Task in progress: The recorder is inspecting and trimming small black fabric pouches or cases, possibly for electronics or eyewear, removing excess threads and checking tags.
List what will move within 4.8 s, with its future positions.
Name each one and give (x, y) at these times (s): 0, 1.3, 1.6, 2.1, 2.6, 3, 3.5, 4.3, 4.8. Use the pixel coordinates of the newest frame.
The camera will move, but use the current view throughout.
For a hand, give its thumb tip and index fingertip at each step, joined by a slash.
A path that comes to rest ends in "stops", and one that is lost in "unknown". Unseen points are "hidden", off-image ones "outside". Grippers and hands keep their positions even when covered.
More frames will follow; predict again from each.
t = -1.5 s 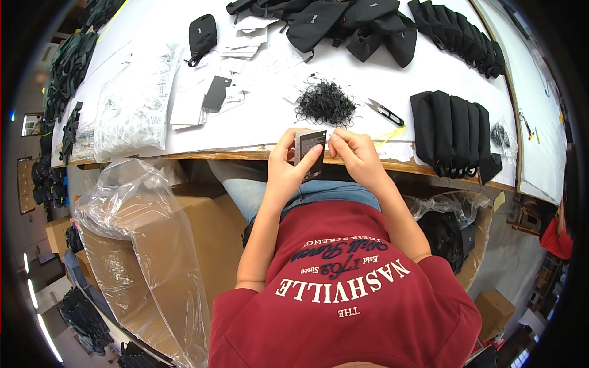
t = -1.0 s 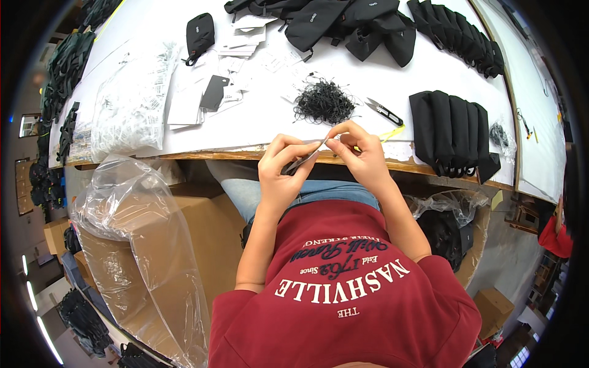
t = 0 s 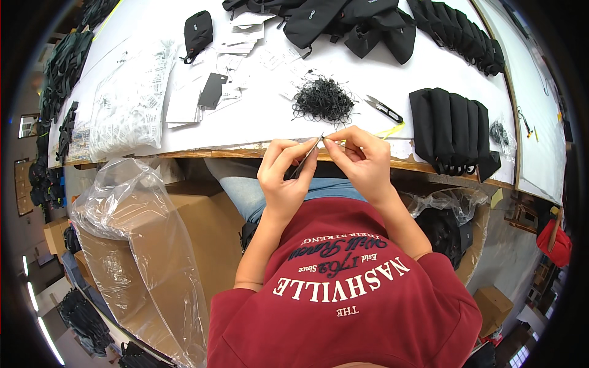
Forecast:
black and white hang tags with string: (308, 155) (339, 145) (344, 156) (332, 165) (317, 167) (305, 168) (319, 169) (310, 180) (323, 162)
black zippered OSMO pouch: (312, 19) (314, 14) (328, 32) (290, 92) (290, 105) (290, 109) stops
left hand: (313, 152)/(313, 140) (313, 44)/(303, 23) (283, 46)/(299, 33) (312, 137)/(320, 121) (311, 149)/(304, 146) (290, 144)/(288, 142) (295, 149)/(300, 149) (298, 152)/(302, 150) (310, 154)/(309, 154)
right hand: (329, 145)/(332, 142) (352, 144)/(351, 148) (363, 155)/(360, 158) (353, 156)/(349, 160) (328, 148)/(327, 144) (330, 146)/(331, 141) (329, 145)/(327, 142) (306, 159)/(307, 154) (318, 141)/(319, 146)

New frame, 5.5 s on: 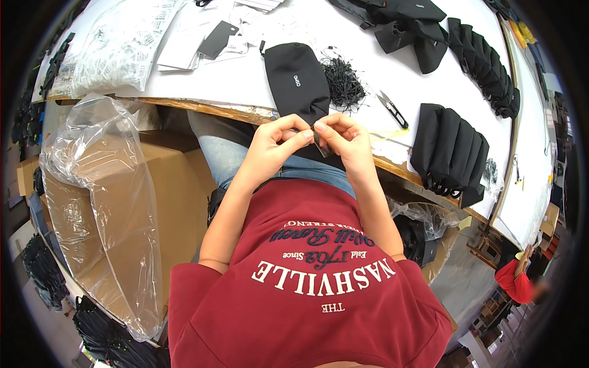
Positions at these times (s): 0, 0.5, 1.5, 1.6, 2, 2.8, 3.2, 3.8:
black zippered OSMO pouch: (297, 81) (297, 81) (296, 104) (298, 115) (293, 132) (283, 135) (285, 135) (286, 139)
left hand: (307, 134)/(308, 137) (308, 133)/(304, 130) (282, 121)/(288, 104) (282, 128)/(288, 114) (280, 145)/(286, 134) (265, 146)/(272, 142) (265, 145)/(275, 133) (268, 150)/(278, 137)
right hand: (319, 126)/(317, 127) (317, 132)/(316, 135) (324, 116)/(322, 106) (324, 121)/(323, 111) (314, 135)/(311, 128) (312, 137)/(309, 129) stops

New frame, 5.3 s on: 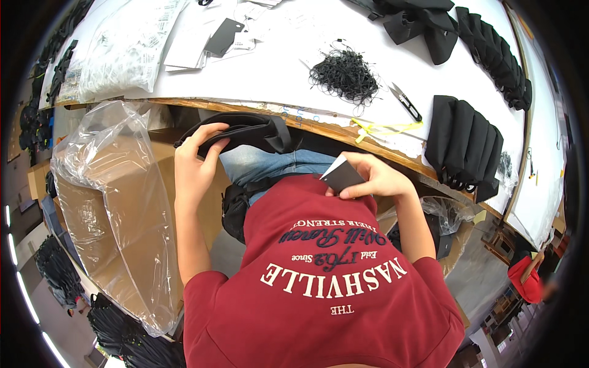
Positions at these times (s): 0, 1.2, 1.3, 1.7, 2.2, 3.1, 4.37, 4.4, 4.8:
black and white hang tags with string: (341, 175) (304, 130) hidden hidden hidden (332, 110) hidden hidden hidden
black zippered OSMO pouch: (239, 132) (317, 155) (323, 162) (317, 151) (317, 147) (326, 109) (321, 135) (319, 132) (295, 110)
left hand: (223, 141)/(223, 128) (299, 160)/(303, 148) (309, 165)/(313, 155) (312, 66)/(299, 60) (301, 56)/(294, 46) (309, 105)/(279, 70) (321, 101)/(322, 93) (316, 97)/(320, 90) (279, 79)/(290, 78)
right hand: (343, 194)/(333, 175) (320, 138)/(331, 139) (323, 150)/(333, 147) (341, 179)/(347, 164) (347, 170)/(348, 160) (355, 134)/(353, 124) (353, 117)/(358, 111) (347, 126)/(352, 120) (329, 163)/(330, 158)

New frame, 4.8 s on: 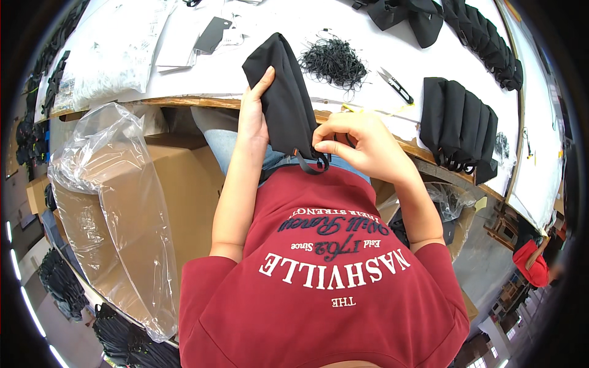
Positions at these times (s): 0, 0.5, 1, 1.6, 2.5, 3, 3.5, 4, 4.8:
black zippered OSMO pouch: (285, 99) (298, 94) (305, 113) (307, 117) (315, 120) (515, 132) (491, 145) (501, 143) (499, 147)
left hand: (267, 71)/(278, 70) (258, 78)/(270, 68) (276, 107)/(263, 79) (274, 107)/(267, 94) (265, 131)/(256, 102) (260, 93)/(275, 90) (276, 103)/(287, 100) (326, 107)/(322, 97) (338, 93)/(336, 90)
right hand: (322, 148)/(322, 143) (342, 102)/(334, 82) (359, 104)/(352, 84) (350, 115)/(352, 99) (357, 127)/(354, 106) (511, 168)/(518, 167) (490, 166)/(492, 163) (494, 153)/(499, 147) (359, 78)/(344, 82)

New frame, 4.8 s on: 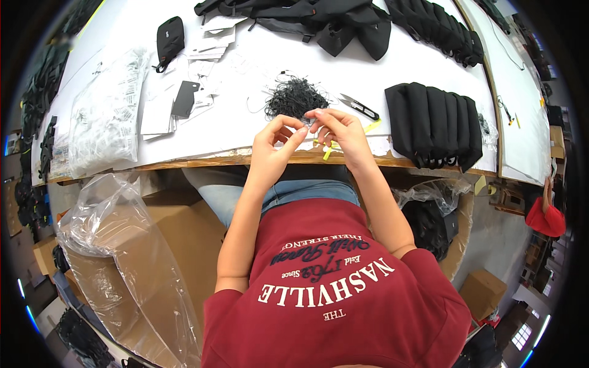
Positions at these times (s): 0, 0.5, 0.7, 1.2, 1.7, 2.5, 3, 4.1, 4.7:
black zippered OSMO pouch: (342, 6) (342, 6) (342, 6) (342, 6) (342, 6) (342, 6) (342, 6) (335, 3) (331, 83)
black and white hang tags: hidden hidden hidden (160, 117) (263, 152) (289, 157) (298, 152) (336, 137) hidden
thin black tag string: (308, 124) (355, 100) (360, 106) (349, 120) (288, 143) (299, 141) (323, 136) (350, 124) hidden
left hand: (304, 131)/(302, 128) (276, 127)/(279, 126) (281, 131)/(282, 129) (172, 116)/(141, 107) (261, 154)/(259, 142) (289, 169)/(289, 157) (295, 159)/(299, 155) (303, 26)/(295, 18) (332, 118)/(340, 111)
right hand: (320, 111)/(308, 118) (365, 97)/(347, 101) (375, 99)/(362, 112) (355, 117)/(345, 136) (298, 148)/(298, 157) (310, 148)/(313, 139) (321, 142)/(322, 135) (350, 128)/(344, 133) (345, 125)/(345, 125)

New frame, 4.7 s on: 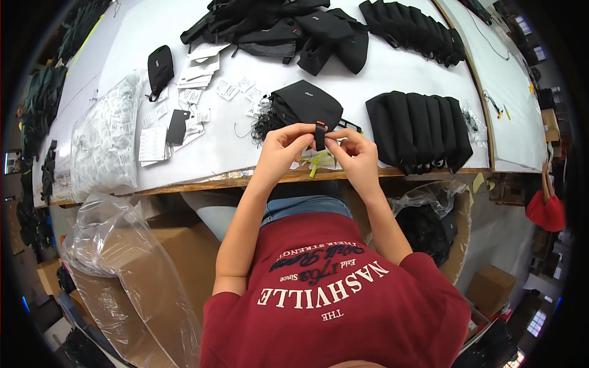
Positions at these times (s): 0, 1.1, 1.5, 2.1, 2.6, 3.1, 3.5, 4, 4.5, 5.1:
black zippered OSMO pouch: (308, 104) (292, 119) (292, 119) (298, 123) (320, 161) (291, 178) (288, 181) (288, 185) (290, 182) (272, 203)
black and white hang tags: hidden hidden hidden (324, 199) (327, 206) hidden hidden hidden hidden (306, 220)
thin black tag string: hidden (317, 149) (316, 165) hidden hidden hidden hidden hidden hidden hidden
left hand: (313, 137)/(321, 130) (309, 157)/(307, 155) (314, 167)/(312, 167) (339, 203)/(335, 198) (306, 172)/(314, 153) (280, 190)/(288, 174) (275, 192)/(285, 177) (277, 194)/(283, 182) (275, 209)/(286, 195) (255, 208)/(249, 198)
right hand: (326, 143)/(327, 142) (326, 147)/(325, 138) (323, 163)/(328, 151) (301, 141)/(310, 116) (342, 152)/(333, 141) (318, 167)/(306, 158) (310, 174)/(299, 165) (306, 177)/(297, 170) (310, 167)/(298, 159) (308, 233)/(292, 205)

